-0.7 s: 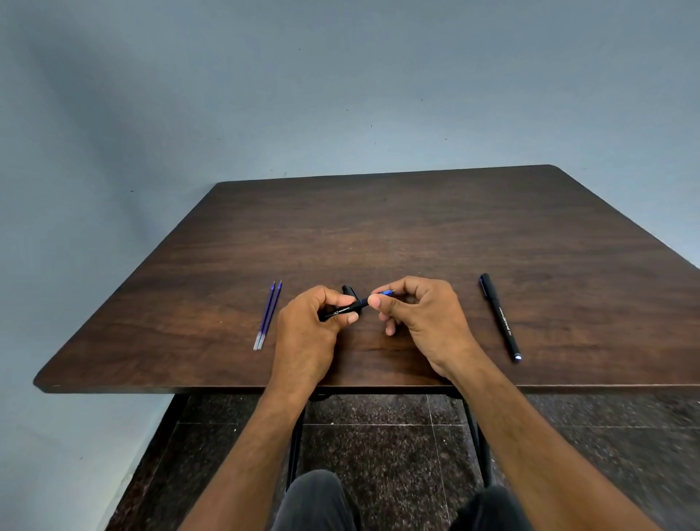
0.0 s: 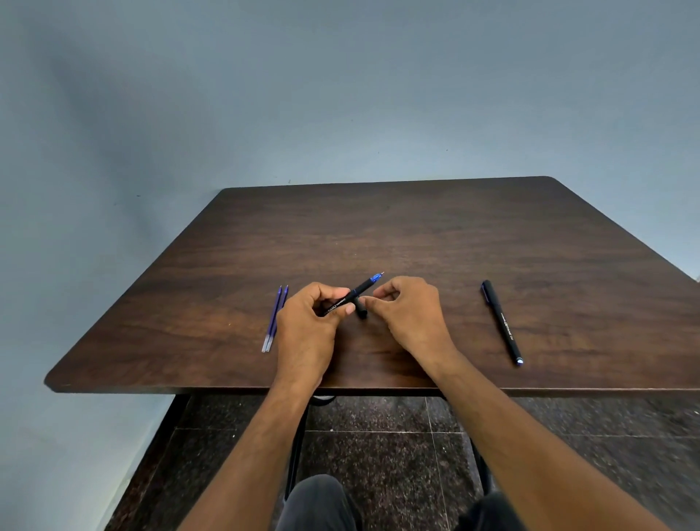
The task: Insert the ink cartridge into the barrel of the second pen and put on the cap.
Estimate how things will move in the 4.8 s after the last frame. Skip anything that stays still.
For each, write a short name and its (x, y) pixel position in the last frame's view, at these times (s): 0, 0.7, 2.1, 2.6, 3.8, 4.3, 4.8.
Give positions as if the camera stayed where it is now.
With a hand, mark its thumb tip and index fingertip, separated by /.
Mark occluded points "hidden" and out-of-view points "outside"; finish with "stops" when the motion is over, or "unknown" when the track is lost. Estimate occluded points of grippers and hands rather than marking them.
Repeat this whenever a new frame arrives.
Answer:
black pen with blue tip: (350, 296) (355, 299) (361, 306) (360, 309) (399, 305) (465, 325) (480, 324)
black pen cap: (361, 309) (395, 280) (397, 288) (382, 297) (407, 291) (470, 291) (476, 292)
left hand: (354, 307)/(348, 292) (356, 309)/(352, 296) (363, 314)/(358, 297) (358, 316)/(357, 303) (405, 303)/(397, 304) (477, 299)/(457, 309) (488, 297)/(472, 307)
right hand: (360, 297)/(372, 298) (399, 290)/(398, 265) (396, 285)/(404, 276) (392, 289)/(392, 283) (410, 278)/(414, 280) (494, 284)/(487, 286) (493, 302)/(497, 314)

